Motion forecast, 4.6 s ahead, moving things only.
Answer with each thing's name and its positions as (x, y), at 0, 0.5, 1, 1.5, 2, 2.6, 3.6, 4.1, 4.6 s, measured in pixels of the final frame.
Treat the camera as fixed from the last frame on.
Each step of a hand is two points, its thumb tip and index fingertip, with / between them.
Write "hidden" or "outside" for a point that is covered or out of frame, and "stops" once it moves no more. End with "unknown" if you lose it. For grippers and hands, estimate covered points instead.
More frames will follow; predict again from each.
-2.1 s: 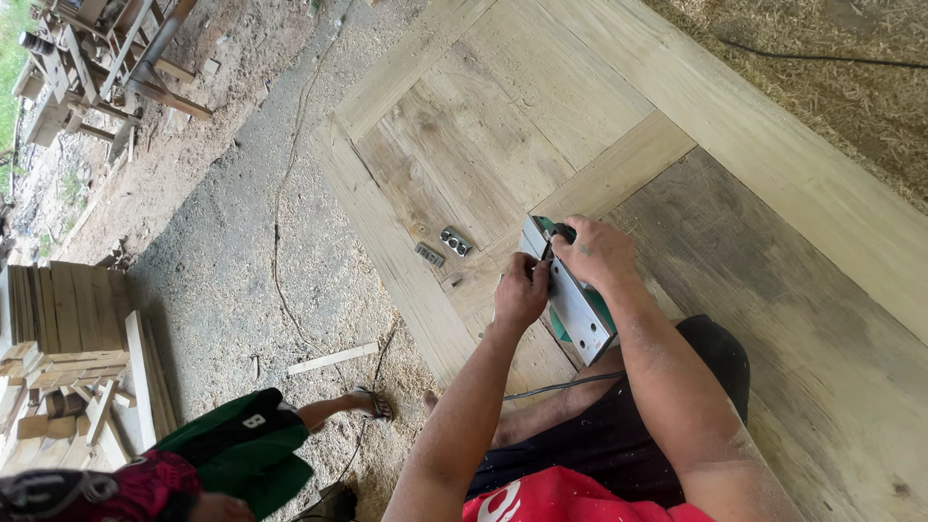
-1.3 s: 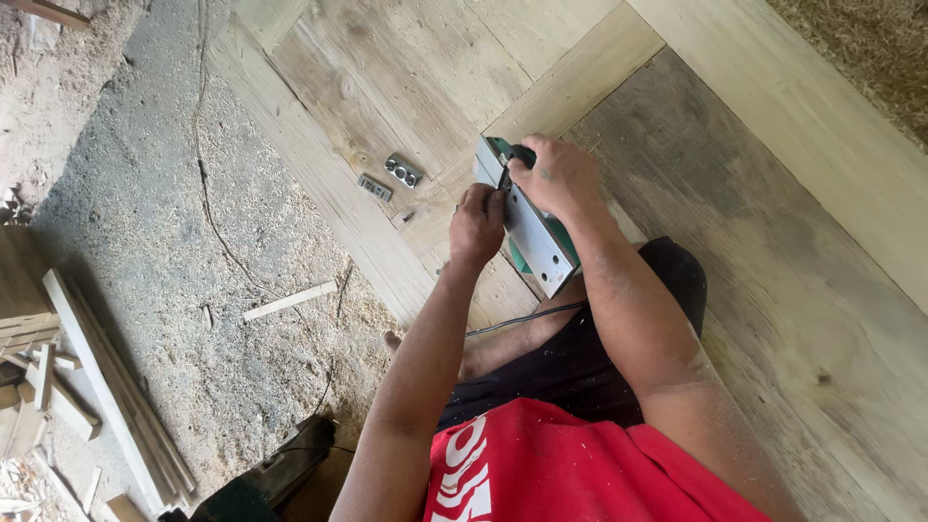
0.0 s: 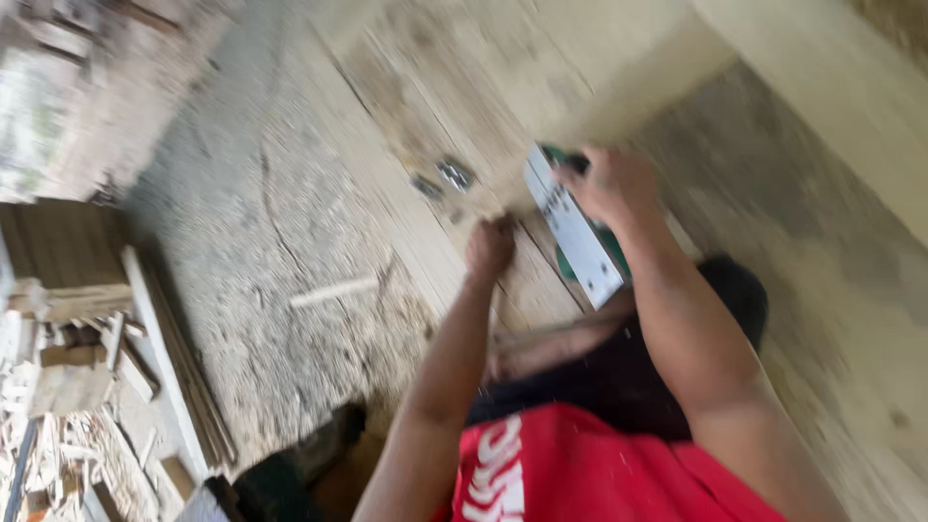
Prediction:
left hand: (514, 214)/(509, 218) (544, 219)/(545, 213) (547, 208)/(542, 205) (544, 206)/(538, 206) (542, 212)/(540, 206) (550, 196)/(538, 211) (544, 202)/(533, 210) (543, 209)/(548, 219) (541, 214)/(543, 218)

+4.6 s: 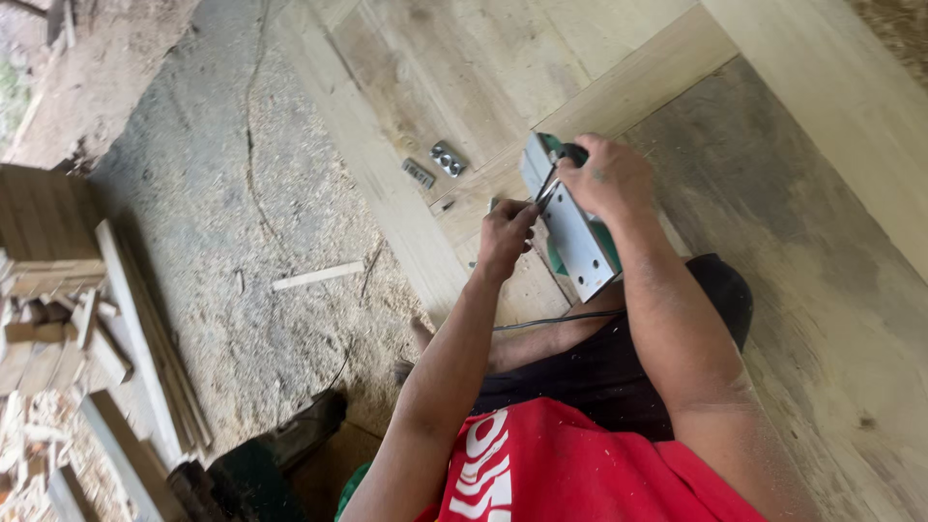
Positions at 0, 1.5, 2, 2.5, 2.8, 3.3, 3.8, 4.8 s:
slotted metal planer blade: (545, 194) (466, 237) (540, 320) (538, 310) (541, 304) (536, 300) (546, 328) (549, 309)
left hand: (533, 205)/(534, 209) (448, 253)/(448, 250) (461, 280)/(468, 267) (480, 261)/(474, 251) (488, 307)/(487, 284) (509, 353)/(502, 333) (516, 354)/(521, 341) (480, 305)/(486, 282)
right hand: (562, 163)/(578, 145) (596, 163)/(600, 159) (550, 326)/(540, 321) (541, 321)/(542, 313) (540, 313)/(545, 306) (539, 319)/(549, 312) (549, 347)/(551, 340) (552, 312)/(553, 309)

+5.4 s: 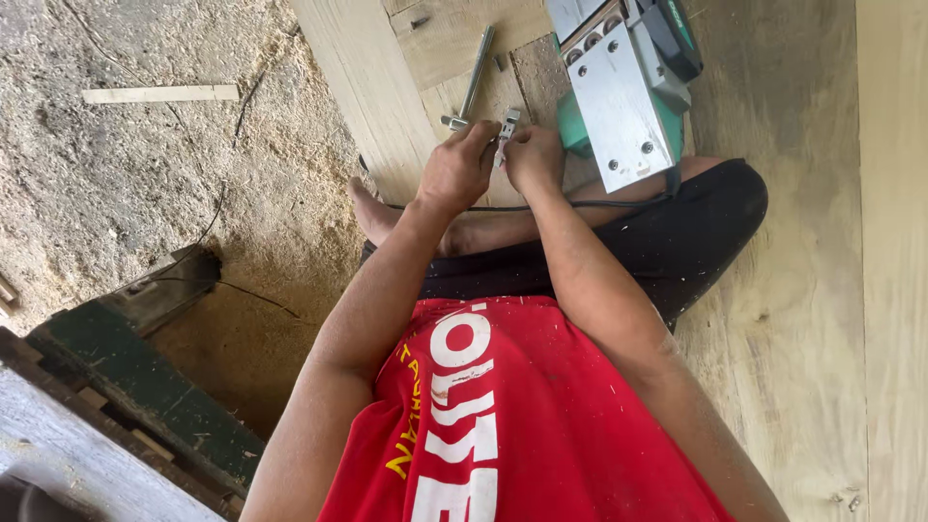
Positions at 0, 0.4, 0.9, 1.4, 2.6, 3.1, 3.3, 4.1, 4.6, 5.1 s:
green electric hand planer: (621, 84) (621, 84) (621, 84) (621, 84) (612, 64) (609, 53) (609, 46) (609, 45) (608, 43) (605, 35)
slotted metal planer blade: (509, 133) (512, 130) (507, 136) (512, 161) (680, 22) (688, 36) (683, 37) (683, 37) (681, 36) (669, 27)
left hand: (494, 144)/(497, 126) (494, 146)/(493, 128) (491, 135)/(494, 122) (429, 96)/(421, 83) (567, 73)/(556, 90) (579, 69)/(559, 82) (582, 79)/(564, 92) (571, 66)/(556, 75) (568, 64)/(574, 60) (563, 86)/(574, 64)
right hand: (509, 141)/(504, 148) (514, 133)/(512, 126) (513, 136)/(507, 128) (517, 173)/(515, 167) (653, 23)/(666, 4) (655, 34)/(672, 25) (650, 32)/(671, 23) (649, 32)/(667, 21) (640, 26)/(665, 31) (631, 19)/(670, 18)

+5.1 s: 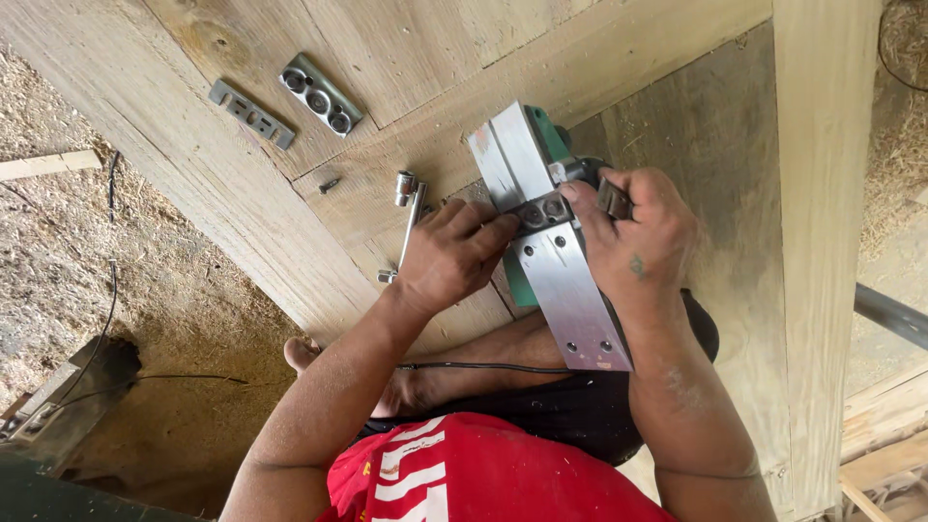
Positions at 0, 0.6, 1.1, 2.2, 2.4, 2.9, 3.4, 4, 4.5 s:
green electric hand planer: (551, 236) (551, 235) (552, 237) (552, 240) (555, 242) (559, 240) (564, 255) (554, 229) (581, 219)
slotted metal planer blade: (612, 199) (606, 192) (605, 188) (617, 199) (625, 206) (631, 216) (644, 229) (658, 242) hidden
left hand: (504, 239)/(513, 223) (505, 219)/(498, 211) (526, 217)/(499, 217) (467, 260)/(482, 269) (454, 247)/(474, 261) (488, 288)/(491, 292) (529, 296)/(527, 249) (579, 292)/(525, 217) (490, 215)/(556, 208)
right hand: (570, 187)/(611, 186) (570, 185)/(600, 182) (569, 182)/(597, 175) (581, 202)/(609, 182) (582, 205)/(613, 178) (593, 224)/(626, 182) (635, 247)/(644, 216) (579, 260)/(639, 226) (483, 229)/(539, 216)

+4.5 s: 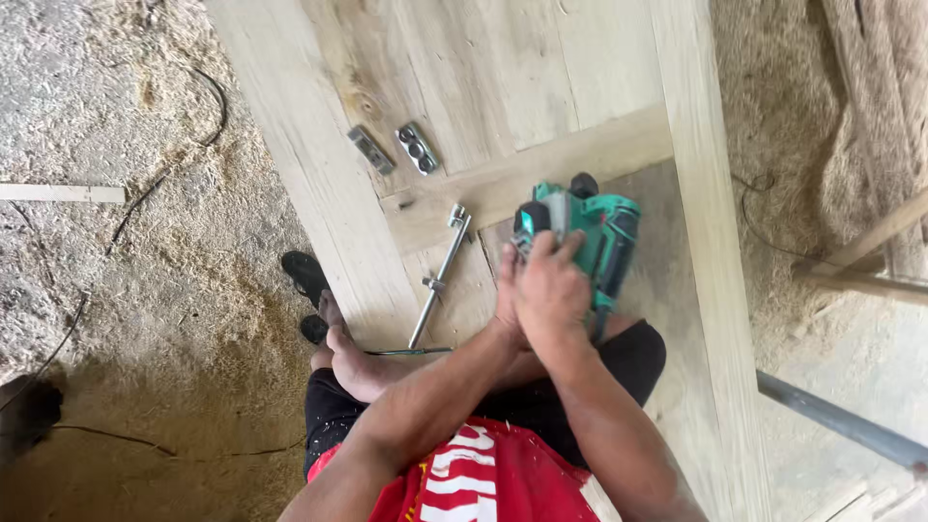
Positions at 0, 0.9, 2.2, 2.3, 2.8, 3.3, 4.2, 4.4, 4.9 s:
green electric hand planer: (577, 249) (587, 260) (564, 246) (562, 242) (607, 245) (626, 247) (622, 245) (619, 242) (591, 232)
slotted metal planer blade: hidden hidden hidden hidden (663, 204) (659, 194) (653, 225) (642, 224) (606, 202)
metal T-handle wrench: (438, 283) (438, 283) (438, 283) (438, 283) (430, 270) (466, 235) (453, 227) (453, 227) (468, 225)
left hand: (513, 248)/(558, 246) (541, 244)/(592, 253) (519, 259)/(507, 240) (521, 267)/(513, 268) (428, 287)/(409, 259) (456, 254)/(457, 232) (418, 213)/(415, 211) (495, 242)/(493, 237) (456, 236)/(453, 218)
right hand: (515, 248)/(554, 239) (548, 270)/(581, 258) (572, 196)/(600, 193) (573, 190)/(602, 191) (651, 197)/(677, 205) (646, 179)/(666, 188) (636, 218)/(647, 230) (623, 216)/(647, 229) (579, 204)/(607, 202)

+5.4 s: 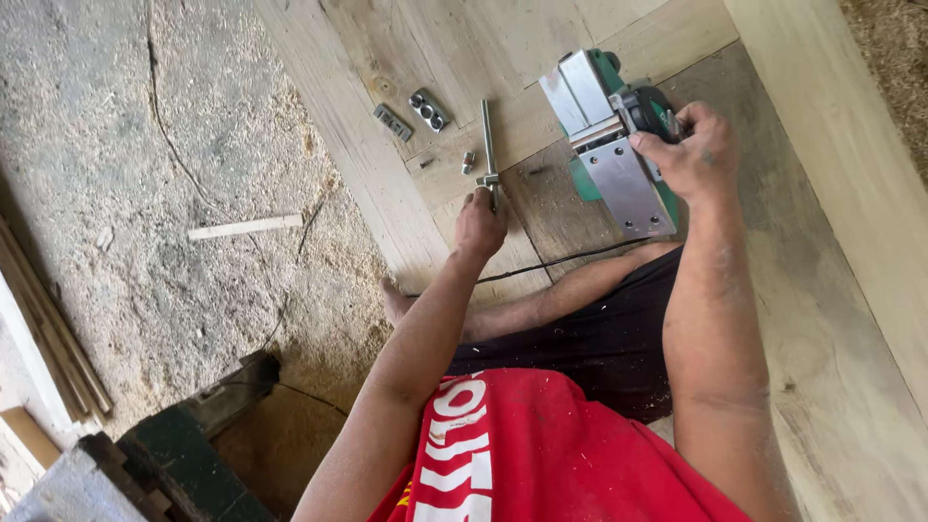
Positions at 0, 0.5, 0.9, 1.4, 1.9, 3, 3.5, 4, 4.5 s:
slotted metal planer blade: (660, 140) (681, 172) (688, 157) (512, 256) (437, 379) hidden (314, 418) (359, 286) (442, 257)
metal T-handle wrench: (490, 171) (511, 167) stops
left hand: (503, 200)/(491, 197) (425, 161)/(418, 153) (424, 122)/(416, 120) (414, 253)/(412, 244) (383, 412)/(391, 399) (285, 492)/(285, 465) (285, 472)/(277, 448) (290, 319)/(298, 300) (385, 144)/(394, 114)
right hand: (636, 139)/(672, 138) (651, 164)/(674, 157) (659, 145)/(670, 155) (515, 247)/(491, 230) (433, 396)/(410, 319) (289, 435)/(296, 440) (298, 407)/(302, 412) (359, 261)/(353, 255) (462, 245)/(456, 238)

